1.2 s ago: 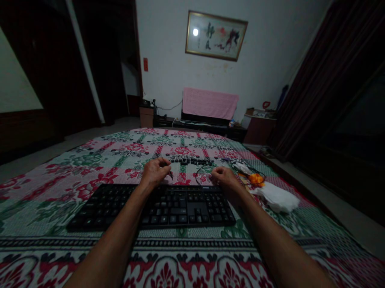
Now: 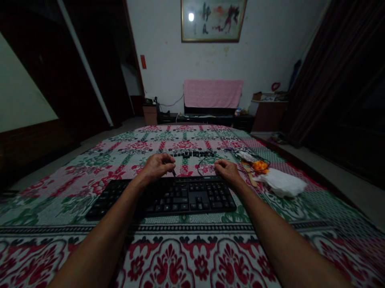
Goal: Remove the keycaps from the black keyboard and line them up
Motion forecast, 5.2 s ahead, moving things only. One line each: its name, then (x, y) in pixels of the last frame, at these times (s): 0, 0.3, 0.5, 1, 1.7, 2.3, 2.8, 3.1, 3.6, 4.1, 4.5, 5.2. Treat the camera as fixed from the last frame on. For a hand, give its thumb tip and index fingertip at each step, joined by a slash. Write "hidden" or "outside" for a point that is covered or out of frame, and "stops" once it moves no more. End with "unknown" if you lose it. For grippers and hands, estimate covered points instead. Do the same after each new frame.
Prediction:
left hand: (177, 166)/(175, 163) (176, 166)/(173, 164) (173, 166)/(171, 164) (173, 173)/(172, 170) (178, 172)/(177, 175) (176, 171)/(174, 175) (174, 170)/(172, 175) (174, 169)/(172, 175) (175, 169)/(174, 174) (178, 171)/(177, 174) (174, 170)/(172, 175) (174, 166)/(173, 170)
right hand: (217, 166)/(215, 167) (217, 165)/(215, 166) (216, 165)/(214, 167) (217, 166)/(214, 167) (217, 166)/(214, 167) (210, 164)/(208, 165) (188, 207)/(181, 178) (187, 217)/(179, 177) (188, 217)/(182, 177) (187, 217)/(181, 177) (187, 217)/(182, 178) (182, 201)/(180, 174)

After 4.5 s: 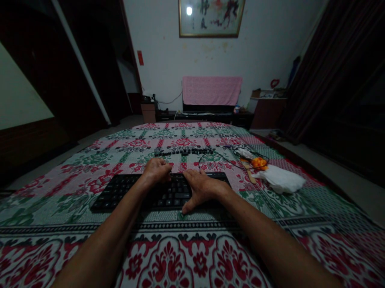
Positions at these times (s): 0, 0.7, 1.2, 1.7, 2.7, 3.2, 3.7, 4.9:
thin metal prying tool: (168, 172) (170, 169) (173, 167) (172, 161) (152, 154) (151, 153) (151, 154) (154, 156)
black keycap: hidden hidden (179, 175) (184, 169) (183, 163) (182, 162) (178, 153) hidden
left hand: (172, 167)/(171, 172) (172, 164)/(171, 167) (175, 163)/(174, 166) (176, 156)/(173, 160) (158, 152)/(157, 155) (157, 151)/(157, 154) (155, 150)/(155, 152) (160, 155)/(159, 157)
right hand: (186, 214)/(181, 175) (181, 198)/(178, 171) (181, 179)/(183, 181) (186, 173)/(183, 172) (185, 165)/(184, 166) (185, 163)/(185, 164) (180, 154)/(179, 154) (185, 153)/(186, 154)

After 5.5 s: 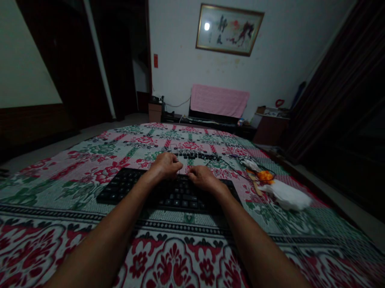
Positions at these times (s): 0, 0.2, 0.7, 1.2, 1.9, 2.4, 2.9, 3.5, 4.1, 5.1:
thin metal prying tool: (177, 164) (179, 165) (180, 168) (181, 170) (180, 167) (181, 161) (177, 159) (165, 153) (163, 150) (166, 159)
black keycap: hidden hidden hidden hidden (182, 175) (188, 171) (188, 170) (184, 163) (181, 154) hidden
left hand: (181, 164)/(178, 170) (183, 165)/(179, 170) (182, 165)/(178, 168) (182, 161)/(180, 166) (180, 162)/(178, 166) (187, 160)/(185, 164) (183, 156)/(179, 160) (171, 151)/(168, 156) (169, 149)/(167, 154) (170, 158)/(169, 163)
right hand: (190, 174)/(189, 177) (190, 173)/(189, 177) (189, 175)/(189, 176) (190, 174)/(188, 175) (183, 179)/(183, 180) (187, 177)/(187, 178) (191, 174)/(188, 173) (185, 165)/(183, 166) (183, 157)/(182, 154) (184, 164)/(185, 165)

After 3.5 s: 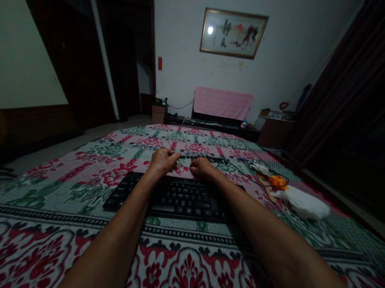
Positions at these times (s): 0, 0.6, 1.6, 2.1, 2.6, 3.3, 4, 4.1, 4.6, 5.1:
thin metal prying tool: (174, 156) (172, 152) (175, 162) (181, 169) (187, 176) (176, 168) (183, 162) (183, 162) (173, 154) (168, 153)
black keycap: (191, 166) (188, 157) hidden hidden hidden hidden hidden hidden hidden hidden
left hand: (180, 153)/(177, 158) (179, 152)/(176, 157) (180, 161)/(178, 166) (187, 170)/(184, 176) (186, 170)/(184, 175) (180, 163)/(179, 168) (186, 161)/(185, 166) (188, 161)/(187, 165) (179, 155)/(177, 158) (173, 155)/(172, 159)
right hand: (193, 169)/(190, 169) (190, 159)/(189, 156) (193, 167)/(193, 169) (191, 175)/(190, 180) (192, 178)/(187, 180) (193, 181)/(187, 179) (188, 179)/(186, 177) (190, 179)/(188, 176) (191, 175)/(190, 174) (192, 173)/(189, 172)

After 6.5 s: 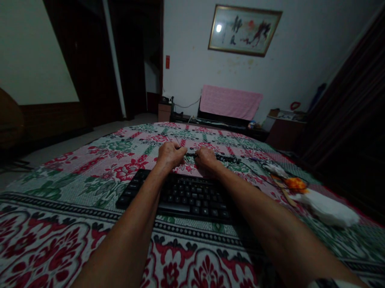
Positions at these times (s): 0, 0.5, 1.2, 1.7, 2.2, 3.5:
thin metal prying tool: (180, 148) (184, 153) (180, 167) (190, 168) (188, 168) hidden
left hand: (185, 149)/(183, 154) (188, 154)/(187, 158) (189, 166)/(185, 170) (196, 170)/(191, 174) (194, 168)/(190, 171) (193, 168)/(191, 173)
right hand: (197, 158)/(197, 156) (205, 169)/(203, 172) (202, 178)/(201, 183) (203, 179)/(200, 183) stops

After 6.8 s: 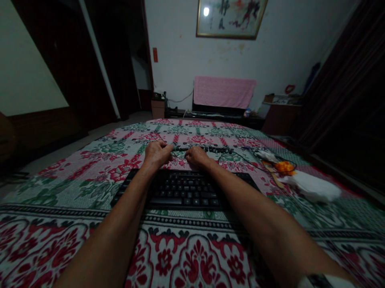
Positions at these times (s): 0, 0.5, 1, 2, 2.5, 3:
thin metal prying tool: (166, 146) (165, 147) (165, 147) (180, 168) (180, 167) (173, 169)
left hand: (171, 147)/(170, 149) (171, 147)/(170, 148) (170, 148)/(169, 151) (178, 163)/(177, 168) (178, 163)/(177, 168) (173, 163)/(172, 167)
right hand: (188, 157)/(187, 158) (186, 152)/(186, 151) (190, 152)/(189, 153) (186, 172)/(183, 174) (186, 172)/(184, 177) (186, 172)/(185, 177)

